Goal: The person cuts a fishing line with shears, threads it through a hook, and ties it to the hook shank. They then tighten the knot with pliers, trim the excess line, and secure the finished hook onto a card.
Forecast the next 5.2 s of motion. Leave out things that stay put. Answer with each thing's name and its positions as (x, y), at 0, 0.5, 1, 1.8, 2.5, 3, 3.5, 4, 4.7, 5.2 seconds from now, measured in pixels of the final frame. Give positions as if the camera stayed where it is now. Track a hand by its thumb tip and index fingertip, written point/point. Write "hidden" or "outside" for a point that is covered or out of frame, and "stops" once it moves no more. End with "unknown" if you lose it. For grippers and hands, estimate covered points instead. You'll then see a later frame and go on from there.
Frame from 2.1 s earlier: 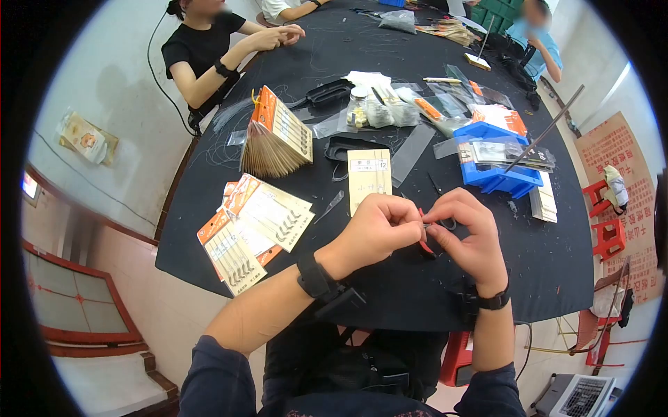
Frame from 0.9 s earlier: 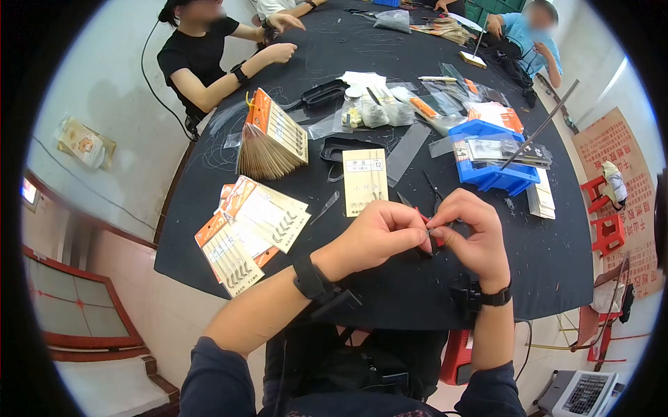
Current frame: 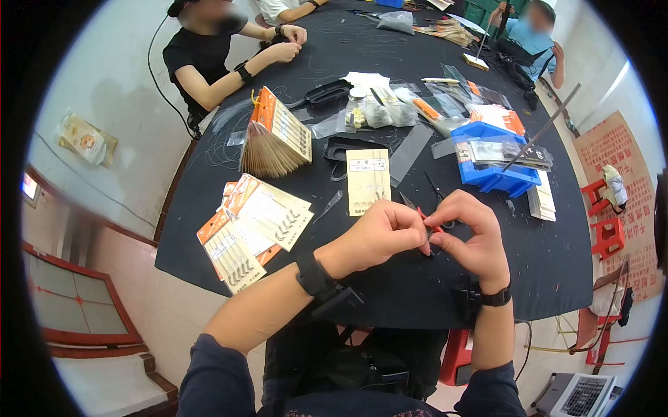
black scissors: (439, 196) (439, 196) (439, 196) (442, 203) (480, 183) (438, 215) (432, 222) (430, 222) stops
fishing hook with thin line: (429, 234) (428, 234) (429, 232) (411, 208) (399, 191) (401, 191) (406, 199) (406, 201) (404, 198) (400, 192)
left hand: (424, 237)/(423, 246) (424, 234)/(421, 244) (427, 232)/(420, 245) (404, 208)/(407, 216) (391, 191)/(397, 202) (394, 196)/(396, 207) (396, 204)/(397, 214) (397, 208)/(398, 217) (397, 202)/(398, 213) (395, 194)/(399, 206)
right hand: (432, 239)/(434, 222) (433, 236)/(436, 222) (430, 236)/(440, 228) (448, 219)/(465, 218) (487, 203)/(466, 199) (431, 234)/(448, 223) (431, 242)/(452, 228) (432, 244)/(453, 232) (429, 242)/(451, 236) (426, 234)/(444, 233)

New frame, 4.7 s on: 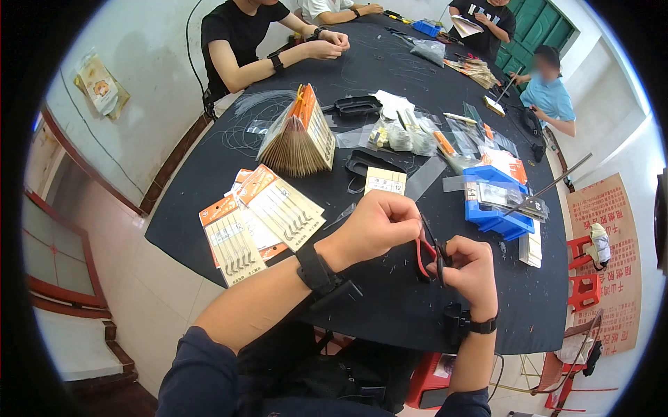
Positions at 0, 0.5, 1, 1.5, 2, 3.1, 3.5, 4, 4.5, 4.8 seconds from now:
black scissors: (437, 250) (436, 246) (483, 227) (446, 255) (440, 256) (439, 255) (438, 255) (438, 255) (438, 252) (459, 250)
left hand: (416, 227)/(414, 236) (416, 219)/(418, 231) (411, 216)/(411, 226) (416, 237)/(415, 244) (416, 239)/(415, 246) (416, 240)/(414, 246) (417, 239)/(414, 245) (416, 238)/(414, 245) (416, 229)/(413, 239) (414, 228)/(413, 236)
right hand: (431, 268)/(452, 265) (431, 260)/(447, 262) (464, 248)/(461, 240) (433, 273)/(449, 263) (436, 274)/(453, 264) (431, 276)/(450, 266) (430, 275)/(449, 267) (433, 273)/(452, 269) (429, 267)/(450, 265) (442, 253)/(452, 260)

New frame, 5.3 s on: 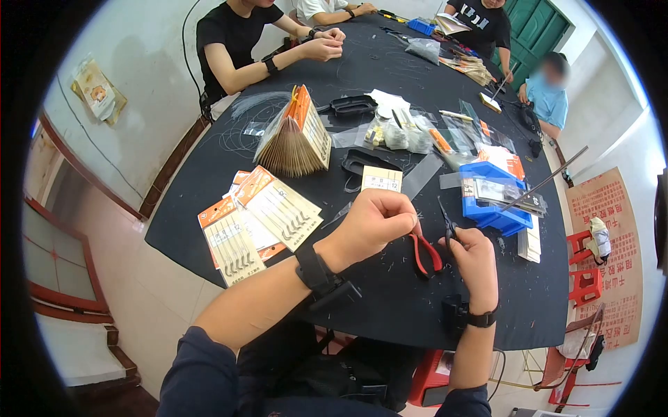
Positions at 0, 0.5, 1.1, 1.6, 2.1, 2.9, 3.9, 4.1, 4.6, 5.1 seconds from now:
fishing hook with thin line: (419, 218) (426, 233) (435, 252) (441, 252) (438, 256) (443, 228) (456, 222) (451, 227) (442, 245) (439, 244)
left hand: (412, 221)/(412, 230) (421, 234)/(419, 242) (427, 252)/(425, 260) (439, 255)/(438, 266) (434, 260)/(432, 269) (421, 213)/(431, 209) (418, 226)/(429, 204) (412, 226)/(416, 215) (437, 248)/(437, 240) (433, 244)/(431, 245)
right hand: (449, 241)/(452, 233) (444, 248)/(452, 240) (431, 263)/(437, 243) (439, 254)/(443, 248) (434, 255)/(437, 249) (459, 233)/(463, 231) (478, 234)/(483, 234) (479, 232)/(484, 232) (445, 246)/(451, 242) (445, 245)/(453, 238)

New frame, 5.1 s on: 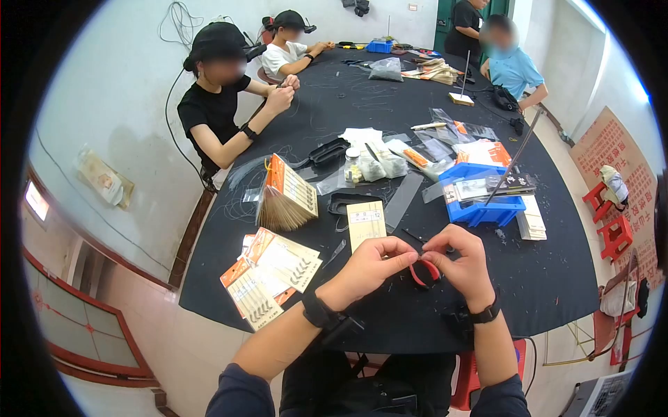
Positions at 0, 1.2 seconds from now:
fishing hook with thin line: (420, 256) (393, 262)
left hand: (414, 258)/(415, 259) (380, 226)/(388, 224)
right hand: (426, 256)/(430, 248) (402, 296)/(404, 291)

